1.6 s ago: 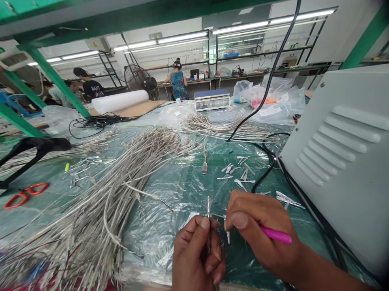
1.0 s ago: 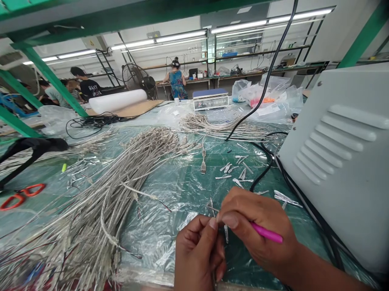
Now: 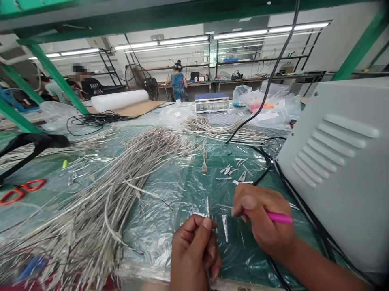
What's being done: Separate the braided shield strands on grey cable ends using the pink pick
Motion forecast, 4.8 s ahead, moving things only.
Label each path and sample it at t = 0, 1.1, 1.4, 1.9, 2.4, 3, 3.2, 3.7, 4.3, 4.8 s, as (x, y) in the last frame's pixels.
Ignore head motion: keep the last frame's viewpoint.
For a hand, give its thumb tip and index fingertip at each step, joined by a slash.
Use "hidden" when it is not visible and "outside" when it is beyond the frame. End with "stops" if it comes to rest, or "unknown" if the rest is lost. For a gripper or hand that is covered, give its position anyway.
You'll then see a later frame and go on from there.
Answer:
pink-handled pick: (272, 217) (263, 243) (253, 234) (264, 235) (264, 238) (264, 239) (264, 239) (257, 233) (274, 222) (263, 228)
left hand: (210, 215)/(214, 230) (213, 216)/(214, 235) (212, 215)/(213, 234) (212, 215)/(214, 235) (212, 215)/(214, 235) (214, 215)/(214, 234) (214, 215)/(214, 234) (214, 215)/(214, 235) (218, 221)/(222, 216) (218, 221)/(221, 216)
right hand: (239, 197)/(235, 219) (229, 223)/(229, 243) (223, 210)/(234, 232) (229, 218)/(230, 238) (230, 224)/(231, 240) (230, 226)/(233, 241) (229, 224)/(232, 242) (224, 219)/(233, 237) (243, 204)/(241, 227) (229, 213)/(235, 233)

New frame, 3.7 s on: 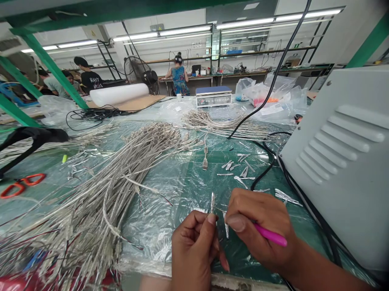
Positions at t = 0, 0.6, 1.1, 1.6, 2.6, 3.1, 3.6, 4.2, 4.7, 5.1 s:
pink-handled pick: (264, 232) (282, 221) (270, 227) (267, 228) (260, 214) (273, 194) (268, 225) (266, 230) (260, 228) (260, 194)
left hand: (216, 211)/(216, 232) (220, 218)/(224, 213) (220, 218)/(224, 212) (220, 217)/(224, 213) (222, 219)/(226, 213) (222, 219)/(224, 217) stops
right hand: (228, 217)/(237, 235) (248, 201)/(245, 225) (233, 210)/(239, 231) (234, 212)/(234, 232) (228, 193)/(231, 216) (247, 173)/(242, 194) (233, 209)/(238, 231) (231, 216)/(234, 235) (227, 213)/(234, 234) (236, 177)/(234, 194)

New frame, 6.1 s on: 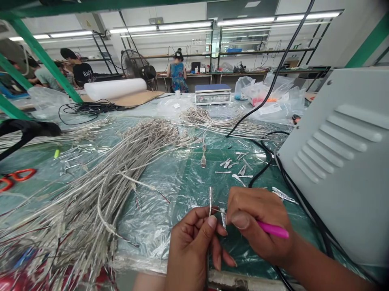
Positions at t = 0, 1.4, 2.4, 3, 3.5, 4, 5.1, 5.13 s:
pink-handled pick: (266, 227) (269, 224) (267, 221) (284, 203) (266, 221) (263, 224) (267, 201) (269, 209)
right hand: (232, 216)/(234, 233) (233, 209)/(236, 230) (231, 202)/(236, 227) (255, 178)/(245, 200) (232, 208)/(232, 231) (228, 210)/(231, 230) (239, 179)/(234, 198) (237, 185)/(233, 204)

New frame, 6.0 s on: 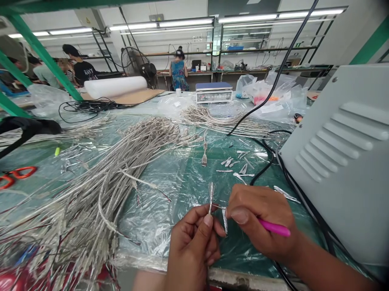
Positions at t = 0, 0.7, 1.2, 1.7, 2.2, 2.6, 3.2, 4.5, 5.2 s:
pink-handled pick: (267, 225) (278, 221) (266, 227) (263, 232) (253, 200) (276, 214) (268, 223) (259, 207) (271, 214)
right hand: (231, 212)/(233, 231) (238, 198)/(236, 218) (230, 210)/(235, 231) (227, 208)/(235, 230) (230, 174)/(241, 197) (240, 192)/(237, 214) (231, 207)/(235, 231) (226, 188)/(232, 209) (239, 202)/(236, 226)

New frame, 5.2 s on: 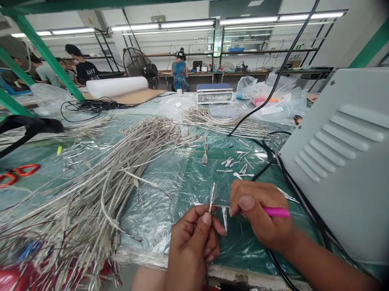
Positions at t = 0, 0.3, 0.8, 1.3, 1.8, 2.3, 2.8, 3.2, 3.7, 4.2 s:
pink-handled pick: (269, 211) (268, 217) (265, 220) (261, 213) (270, 225) (266, 225) stops
right hand: (239, 199)/(236, 223) (233, 202)/(236, 228) (232, 208)/(235, 231) (231, 191)/(232, 213) (236, 211)/(237, 229) (234, 213)/(235, 232) (233, 210)/(236, 232) (232, 213)/(236, 233) (233, 210)/(236, 231) (234, 209)/(237, 231)

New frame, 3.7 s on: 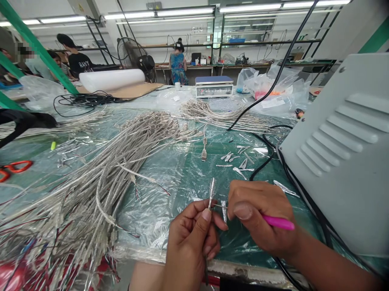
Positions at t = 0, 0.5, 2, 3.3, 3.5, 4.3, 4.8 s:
right hand: (234, 206)/(236, 228) (234, 205)/(237, 227) (236, 206)/(237, 228) (236, 208)/(238, 230) (238, 208)/(238, 228) (242, 213)/(242, 233) (241, 211)/(240, 232)

